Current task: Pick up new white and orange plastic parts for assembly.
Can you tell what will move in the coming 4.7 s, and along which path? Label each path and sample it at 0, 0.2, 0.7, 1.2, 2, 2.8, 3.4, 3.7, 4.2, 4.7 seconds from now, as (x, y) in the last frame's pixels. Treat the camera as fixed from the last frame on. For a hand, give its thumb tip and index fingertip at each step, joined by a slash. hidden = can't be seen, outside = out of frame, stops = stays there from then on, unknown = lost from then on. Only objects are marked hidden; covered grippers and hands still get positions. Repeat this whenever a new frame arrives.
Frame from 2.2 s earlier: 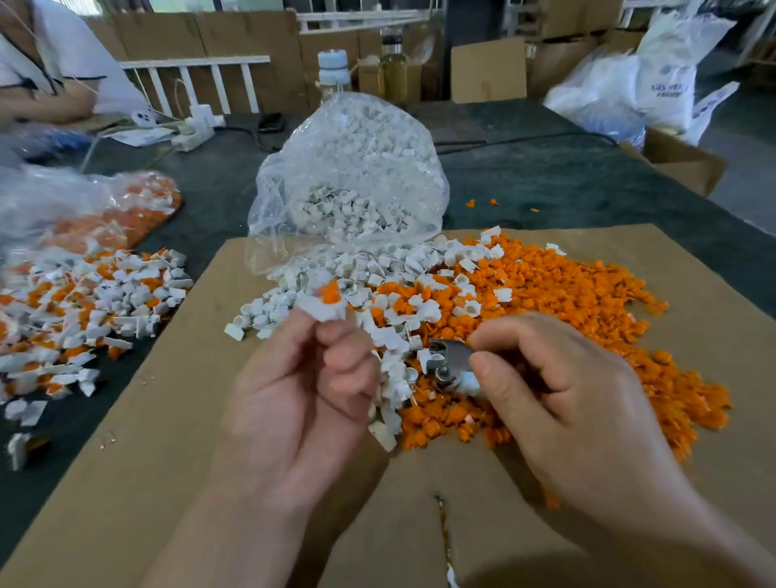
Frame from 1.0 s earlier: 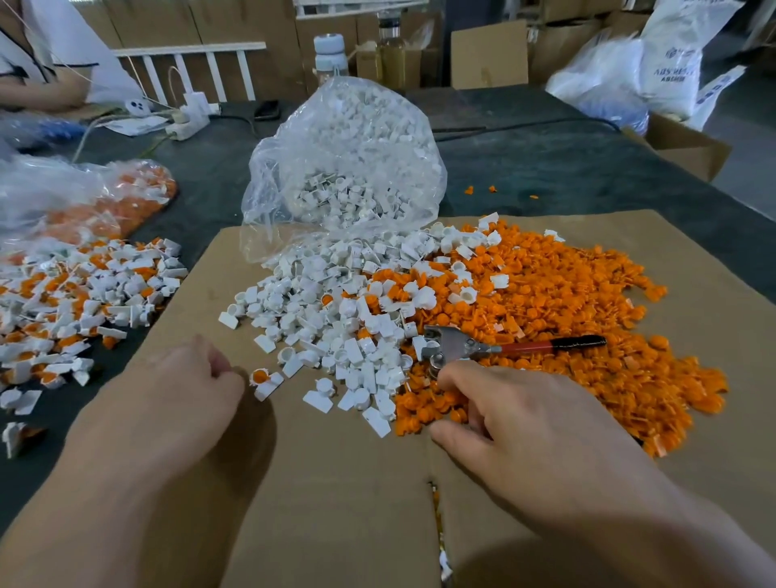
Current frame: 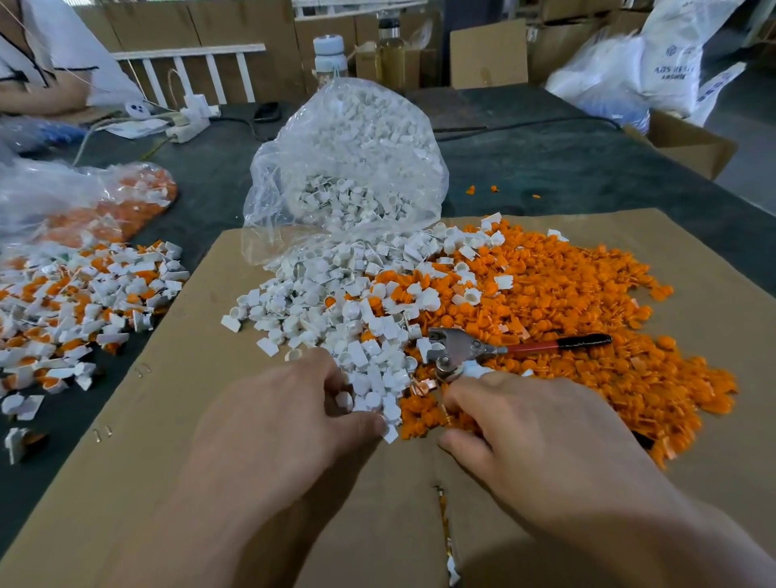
white plastic part: hidden hidden (426, 353) (423, 348) (434, 353) (435, 341) (436, 340) (441, 357) (443, 346) (427, 352)
orange plastic part: hidden hidden (481, 346) (481, 331) (492, 319) (480, 340) (463, 347) (453, 352) (450, 355) (439, 363)
left hand: (396, 406)/(338, 393) (390, 397)/(363, 399) (413, 352)/(423, 341) (424, 357)/(420, 357) (441, 372)/(440, 345) (449, 373)/(427, 308) (444, 380)/(429, 310) (457, 386)/(459, 329) (458, 381)/(448, 323) (457, 388)/(444, 356)
right hand: (424, 420)/(432, 391) (438, 406)/(453, 406) (464, 354)/(454, 332) (472, 339)/(474, 344) (491, 327)/(463, 312) (486, 333)/(453, 335) (479, 337)/(453, 346) (464, 343)/(454, 349) (452, 358)/(449, 363) (449, 363)/(435, 356)

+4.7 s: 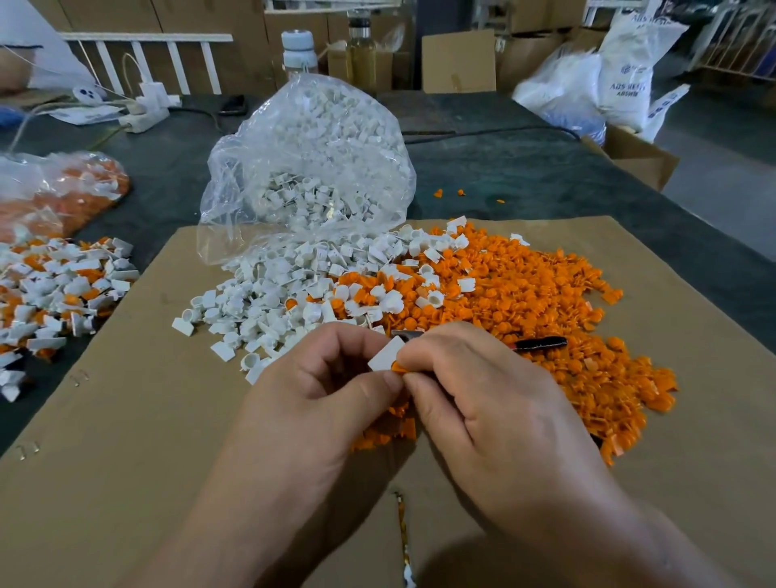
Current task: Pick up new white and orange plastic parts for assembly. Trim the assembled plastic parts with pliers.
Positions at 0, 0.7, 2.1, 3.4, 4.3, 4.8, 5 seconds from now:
pliers with red and black handles: (533, 344) (533, 344) (436, 364) (426, 354) (425, 354) (428, 361) (430, 364)
white plastic part: (386, 355) (401, 365) (371, 344) (348, 319) (354, 316) (364, 325) (367, 326)
orange plastic part: (398, 367) (412, 381) (371, 349) (358, 328) (366, 330) (376, 336) (380, 338)
left hand: (415, 392)/(403, 360) (427, 401)/(418, 377) (370, 370)/(371, 375) (360, 349)/(357, 351) (348, 333)/(362, 348) (363, 341)/(369, 359) (366, 348)/(373, 361)
right hand: (407, 367)/(393, 360) (418, 374)/(407, 380) (464, 405)/(452, 323) (449, 395)/(426, 340) (449, 394)/(424, 332) (443, 397)/(419, 339) (441, 392)/(432, 372)

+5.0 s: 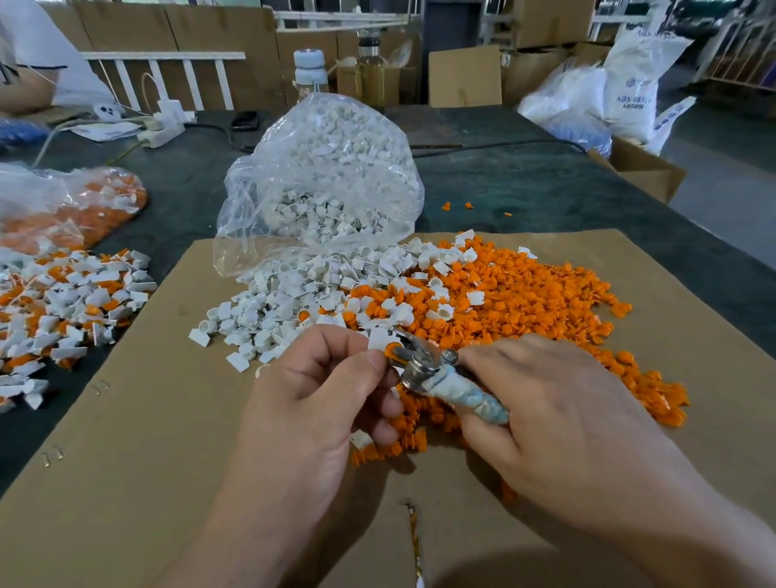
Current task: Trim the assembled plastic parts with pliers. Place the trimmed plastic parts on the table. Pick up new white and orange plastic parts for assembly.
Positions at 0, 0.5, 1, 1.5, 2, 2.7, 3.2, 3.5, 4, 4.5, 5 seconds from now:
white plastic part: (381, 339) (385, 340) (367, 335) (380, 364) (412, 383) (412, 377) (354, 354) hidden hidden hidden hidden
orange plastic part: (393, 352) (398, 355) (381, 346) (392, 370) hidden hidden (364, 360) hidden hidden hidden hidden
left hand: (380, 361)/(387, 373) (387, 355)/(390, 373) (360, 346)/(371, 364) (380, 376)/(387, 393) (405, 367)/(419, 389) (408, 358)/(411, 390) (350, 344)/(354, 372) (255, 310)/(220, 291) (371, 444)/(303, 382) (377, 448)/(347, 409) (394, 439)/(374, 409)
right hand: (452, 404)/(443, 385) (447, 407)/(477, 412) (442, 397)/(464, 388) (422, 389)/(438, 356) (420, 382)/(417, 400) (421, 382)/(428, 401) (426, 379)/(462, 435) (399, 444)/(432, 426) (411, 426)/(408, 412) (408, 431)/(417, 423) (421, 405)/(426, 418)

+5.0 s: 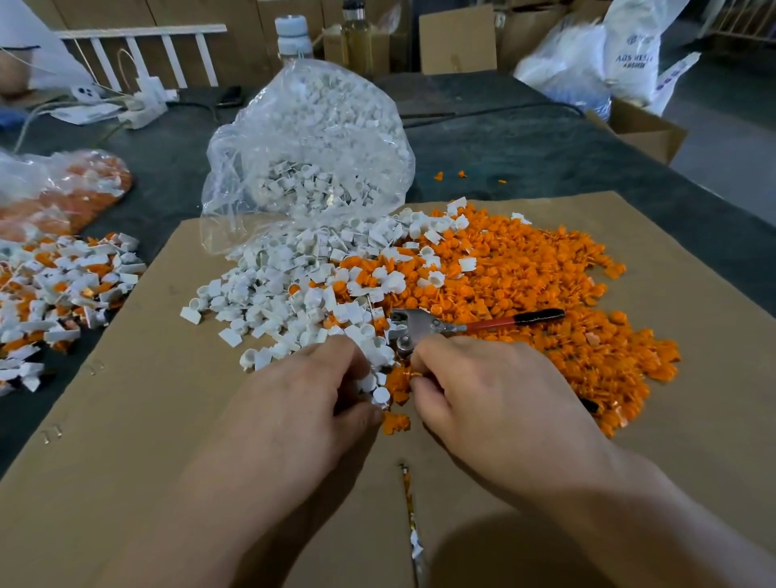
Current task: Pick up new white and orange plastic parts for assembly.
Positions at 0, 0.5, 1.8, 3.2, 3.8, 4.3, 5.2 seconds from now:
white plastic part: hidden hidden hidden (391, 346) (395, 331) (394, 366) (381, 343)
orange plastic part: hidden (408, 357) (424, 341) (415, 320) (408, 333) (399, 348) (401, 351)
left hand: (386, 405)/(365, 377) (378, 387)/(375, 371) (381, 383)/(390, 366) (375, 350)/(400, 328) (425, 359)/(410, 328) (387, 346)/(393, 336) (390, 354)/(392, 352)
right hand: (411, 370)/(417, 382) (414, 360)/(420, 367) (424, 340)/(425, 355) (426, 331)/(413, 312) (404, 339)/(398, 334) (400, 348)/(385, 340) (397, 353)/(387, 353)

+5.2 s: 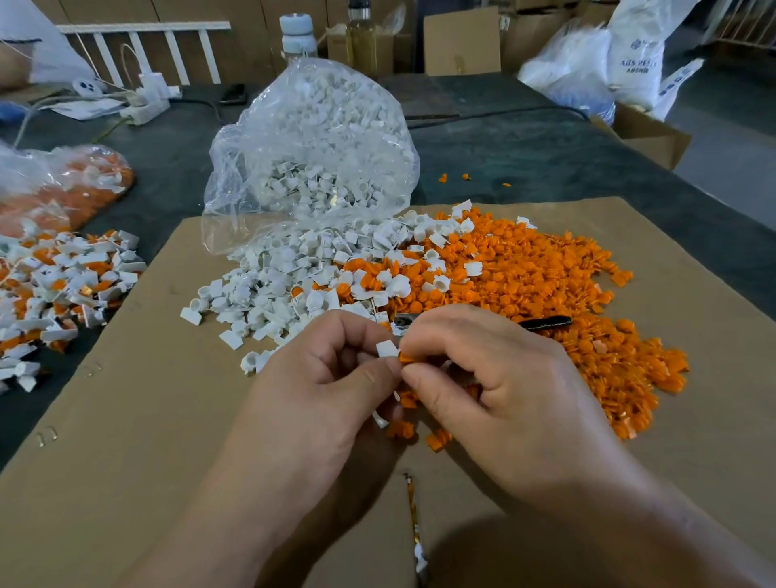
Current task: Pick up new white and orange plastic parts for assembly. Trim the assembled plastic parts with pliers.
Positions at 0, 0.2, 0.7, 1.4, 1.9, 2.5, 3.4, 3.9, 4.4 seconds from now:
pliers with red and black handles: (540, 324) (540, 324) (540, 324) (540, 324) (439, 347) (435, 329) (426, 342) (430, 349) (440, 356)
white plastic part: (388, 349) (394, 349) (406, 360) (401, 348) (350, 322) (335, 307) (349, 312) (360, 319) (369, 322)
orange plastic part: (409, 358) (413, 358) (422, 375) (419, 357) (362, 324) (352, 311) (367, 321) (376, 329) (387, 332)
left hand: (397, 360)/(400, 359) (408, 364)/(404, 354) (427, 381)/(418, 358) (416, 369)/(413, 357) (368, 348)/(361, 340) (357, 337)/(352, 324) (355, 331)/(368, 325) (354, 334)/(373, 330) (365, 335)/(382, 331)
right hand: (405, 360)/(394, 360) (424, 346)/(407, 342) (422, 364)/(404, 345) (443, 334)/(429, 300) (453, 380)/(453, 306) (468, 369)/(454, 338) (467, 389)/(432, 340) (454, 391)/(440, 352) (453, 380)/(479, 392)

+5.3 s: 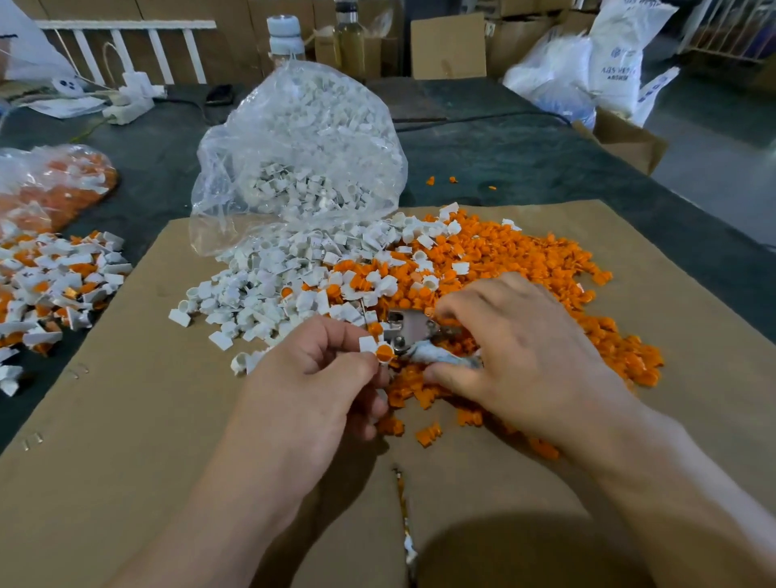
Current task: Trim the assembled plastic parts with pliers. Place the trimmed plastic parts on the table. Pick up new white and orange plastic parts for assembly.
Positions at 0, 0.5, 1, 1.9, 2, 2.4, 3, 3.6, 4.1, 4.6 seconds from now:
pliers with red and black handles: (427, 339) (413, 329) stops
white plastic part: (370, 346) (385, 353) (403, 360) (413, 368) (348, 328) hidden hidden hidden hidden hidden
orange plastic part: (384, 353) (396, 351) (383, 345) (360, 334) (357, 333) hidden hidden hidden hidden hidden
white plastic part: hidden hidden hidden hidden hidden hidden hidden hidden (376, 337) (385, 352)
orange plastic part: hidden hidden hidden hidden hidden hidden hidden hidden (422, 331) (403, 340)
left hand: (366, 359)/(382, 358) (380, 317)/(392, 363) (393, 336)/(401, 367) (413, 337)/(400, 370) (338, 310)/(353, 365) (145, 248)/(225, 266) (381, 416)/(349, 385) (395, 397)/(390, 370) (399, 340)/(372, 336) (381, 345)/(401, 338)
right hand: (421, 373)/(434, 314) (403, 347)/(405, 356) (407, 348)/(420, 388) (410, 342)/(438, 414) (404, 351)/(427, 395) (367, 453)/(397, 380) (382, 391)/(386, 380) (402, 358)/(396, 365) (426, 323)/(409, 323) (411, 340)/(397, 330)

